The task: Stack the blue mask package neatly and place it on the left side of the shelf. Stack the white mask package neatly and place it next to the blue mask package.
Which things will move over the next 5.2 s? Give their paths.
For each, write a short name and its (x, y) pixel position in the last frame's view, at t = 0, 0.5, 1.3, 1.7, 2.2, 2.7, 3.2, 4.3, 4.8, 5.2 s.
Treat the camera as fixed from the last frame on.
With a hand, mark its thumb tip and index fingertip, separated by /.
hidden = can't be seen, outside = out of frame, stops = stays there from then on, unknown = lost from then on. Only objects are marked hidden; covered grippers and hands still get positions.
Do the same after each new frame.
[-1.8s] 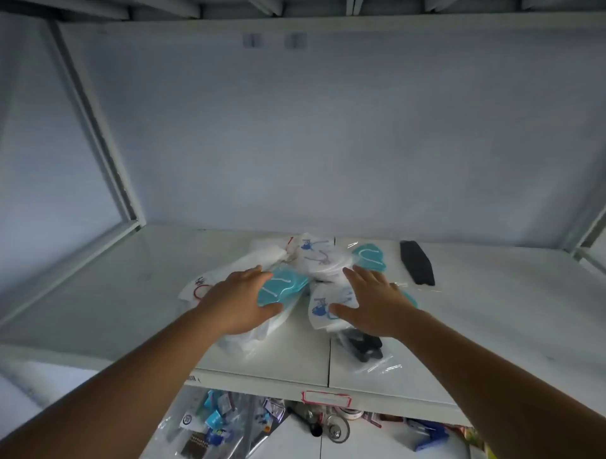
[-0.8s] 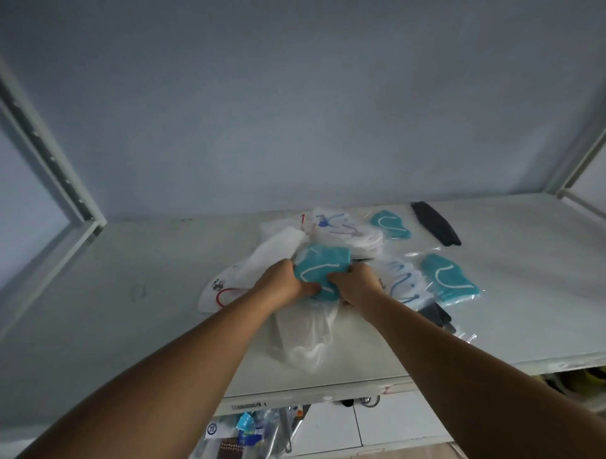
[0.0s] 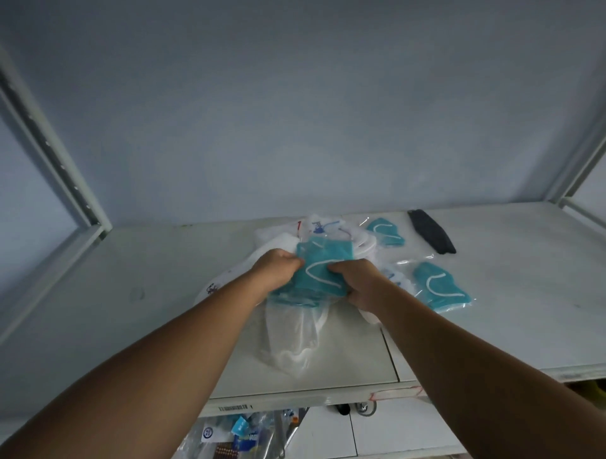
teal mask package: (316, 272) (314, 274) (327, 254) (268, 255) (152, 246) (133, 238) (130, 250) (123, 251) stops
long plain white mask package: (265, 252) (265, 252) (265, 252) (265, 252) (265, 252) (265, 252) (265, 252) (271, 244) (167, 251) (71, 330)
left hand: (304, 263)/(303, 272) (304, 267)/(293, 272) (326, 251)/(319, 246) (266, 248)/(258, 246) (148, 244)/(136, 239) (129, 246)/(118, 235) (145, 238)/(133, 225) (269, 254)/(263, 252) (169, 230)/(166, 236) (84, 308)/(72, 311)
right hand: (325, 270)/(327, 266) (318, 269)/(326, 271) (332, 257)/(337, 255) (275, 259)/(280, 252) (168, 255)/(169, 254) (141, 250)/(156, 236) (169, 250)/(187, 240) (284, 252)/(292, 261) (161, 277)/(167, 276) (77, 346)/(87, 354)

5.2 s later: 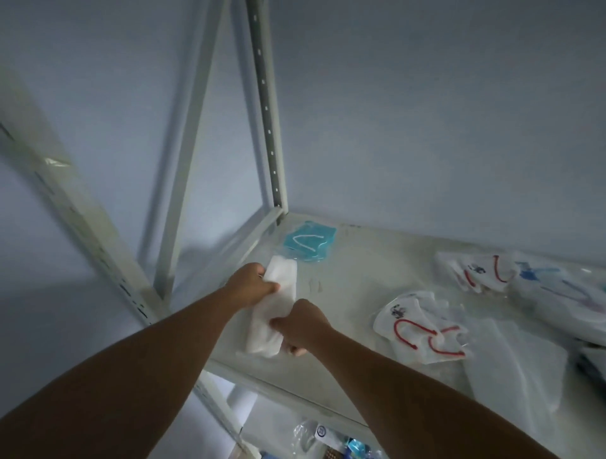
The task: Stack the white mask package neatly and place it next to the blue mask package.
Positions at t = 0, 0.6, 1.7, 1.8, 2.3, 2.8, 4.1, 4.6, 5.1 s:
long plain white mask package: (272, 306) (327, 303) stops
white mask package with red loops: (421, 328) (404, 325) (431, 299) (424, 289) (368, 296) (333, 330) (327, 351) stops
white mask package with red loops: (476, 271) (476, 271) (476, 271) (476, 271) (476, 271) (476, 271) (480, 253) (377, 273) (339, 323)
left hand: (279, 287)/(267, 285) (408, 308)/(384, 292) (432, 306)/(419, 285) (430, 302)/(418, 280) (360, 299)/(350, 279) (339, 323)/(322, 307) (473, 258)/(464, 257) (369, 265)/(355, 258) (335, 313)/(310, 293)
right hand: (276, 323)/(285, 335) (402, 336)/(415, 358) (432, 320)/(440, 336) (426, 305)/(433, 314) (376, 316)/(376, 306) (336, 335)/(361, 325) (487, 274)/(519, 269) (384, 278)/(386, 280) (358, 318)/(384, 316)

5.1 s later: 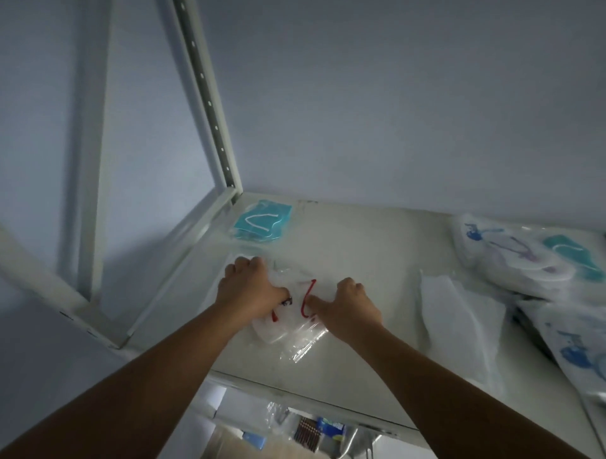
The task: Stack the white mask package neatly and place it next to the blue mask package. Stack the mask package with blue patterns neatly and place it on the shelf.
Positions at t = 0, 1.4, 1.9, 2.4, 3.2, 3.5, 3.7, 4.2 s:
long plain white mask package: (462, 329) (475, 345) (424, 266) (265, 225) (208, 295) (236, 294) stops
white mask package with blue patterns: (573, 348) (573, 348) (573, 348) (573, 348) (573, 348) (573, 348) (573, 348) (557, 345)
left hand: (287, 293)/(262, 275) (482, 323)/(449, 312) (424, 244)/(406, 242) (283, 207)/(273, 207) (235, 266)/(216, 255) (299, 223)/(298, 219) (391, 252)/(388, 253) (572, 336)/(548, 345)
right hand: (310, 296)/(339, 291) (465, 338)/(485, 309) (412, 284)/(409, 290) (267, 245)/(269, 246) (212, 295)/(234, 283) (291, 263)/(305, 255) (403, 285)/(413, 278) outside

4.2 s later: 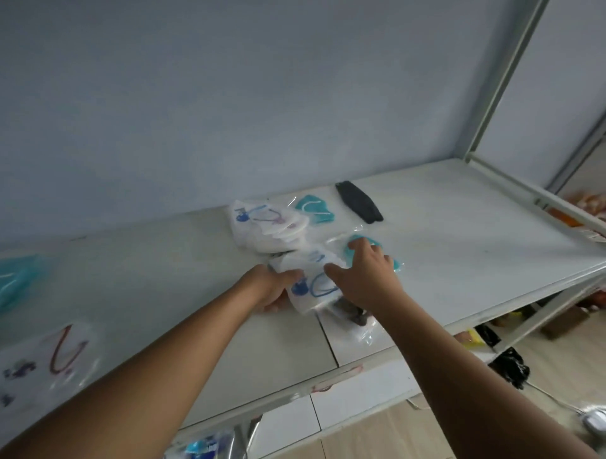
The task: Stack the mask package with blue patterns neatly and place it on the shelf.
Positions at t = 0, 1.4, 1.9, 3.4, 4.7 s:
white mask package with blue patterns: (312, 280) (239, 275) (163, 299) (97, 265) (86, 264)
left hand: (299, 272)/(292, 286) (227, 272)/(227, 261) (140, 294)/(136, 289) (88, 231)/(84, 220) (270, 214)/(253, 204)
right hand: (324, 265)/(349, 247) (240, 270)/(244, 259) (159, 303)/(157, 289) (119, 251)/(140, 242) (292, 217)/(318, 226)

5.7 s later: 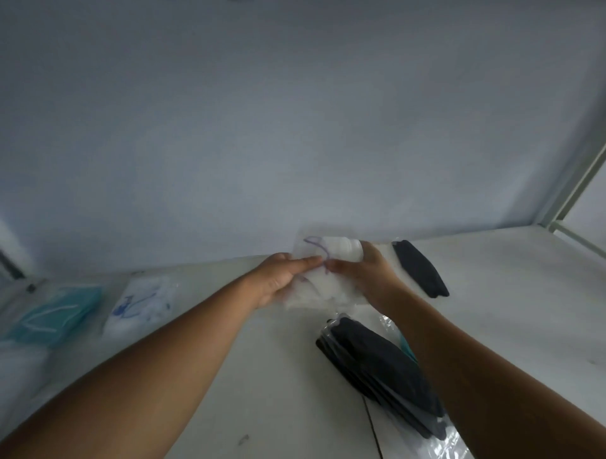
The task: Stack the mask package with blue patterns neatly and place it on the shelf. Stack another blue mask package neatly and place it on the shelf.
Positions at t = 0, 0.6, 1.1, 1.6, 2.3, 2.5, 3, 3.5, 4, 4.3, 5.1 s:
white mask package with purple patterns: (325, 272) (225, 349) (198, 316) (210, 386) (213, 397) stops
white mask package with blue patterns: (303, 271) (303, 271) (303, 271) (303, 271) (303, 271) (303, 277) (304, 273) (243, 296) (134, 287) (147, 292) (145, 294)
left hand: (326, 263)/(319, 270) (211, 365)/(202, 350) (192, 317)/(176, 314) (198, 372)/(195, 329) (262, 285)/(245, 300) (288, 265)/(268, 279) (303, 278)/(294, 279) (235, 294)/(229, 294) (118, 282)/(111, 289) (128, 290)/(122, 295) (271, 274)/(272, 262)
right hand: (321, 265)/(335, 256) (227, 375)/(225, 354) (203, 332)/(215, 329) (207, 400)/(221, 399) (303, 300)/(320, 311) (323, 287)/(332, 292) (315, 285)/(325, 291) (248, 304)/(261, 308) (139, 294)/(146, 297) (146, 296)/(172, 297) (309, 293)/(318, 286)

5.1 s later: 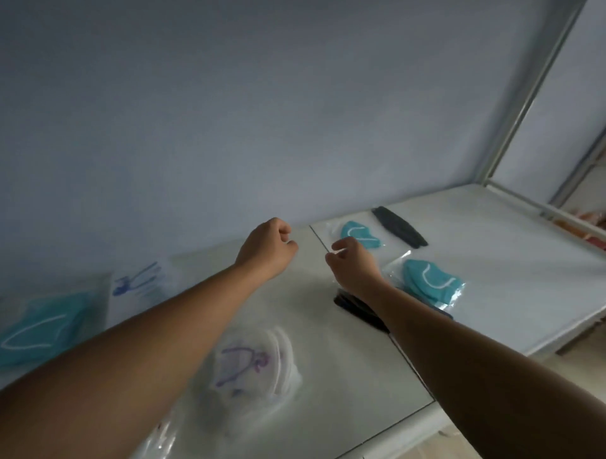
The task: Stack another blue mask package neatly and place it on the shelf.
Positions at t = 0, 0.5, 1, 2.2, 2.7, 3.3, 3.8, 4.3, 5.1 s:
teal mask package: (432, 282) (429, 282) (423, 282) (364, 222) (317, 225) (93, 276) (10, 311) (17, 319) (5, 316)
small teal mask package: (359, 235) (359, 235) (359, 235) (361, 245) (316, 251) (107, 307) (31, 340) (35, 345) hidden
left hand: (291, 243)/(287, 232) (423, 271)/(394, 262) (420, 285)/(384, 261) (360, 220)/(348, 223) (307, 221)/(299, 226) (88, 264)/(88, 272) (5, 295)/(1, 306) (21, 309)/outside (114, 254)/(108, 248)
right hand: (328, 255)/(332, 249) (440, 285)/(453, 272) (430, 286)/(433, 278) (366, 226)/(374, 222) (319, 228)/(318, 230) (109, 282)/(118, 284) (51, 316)/(72, 298) (50, 325)/(69, 314) (145, 277)/(173, 269)

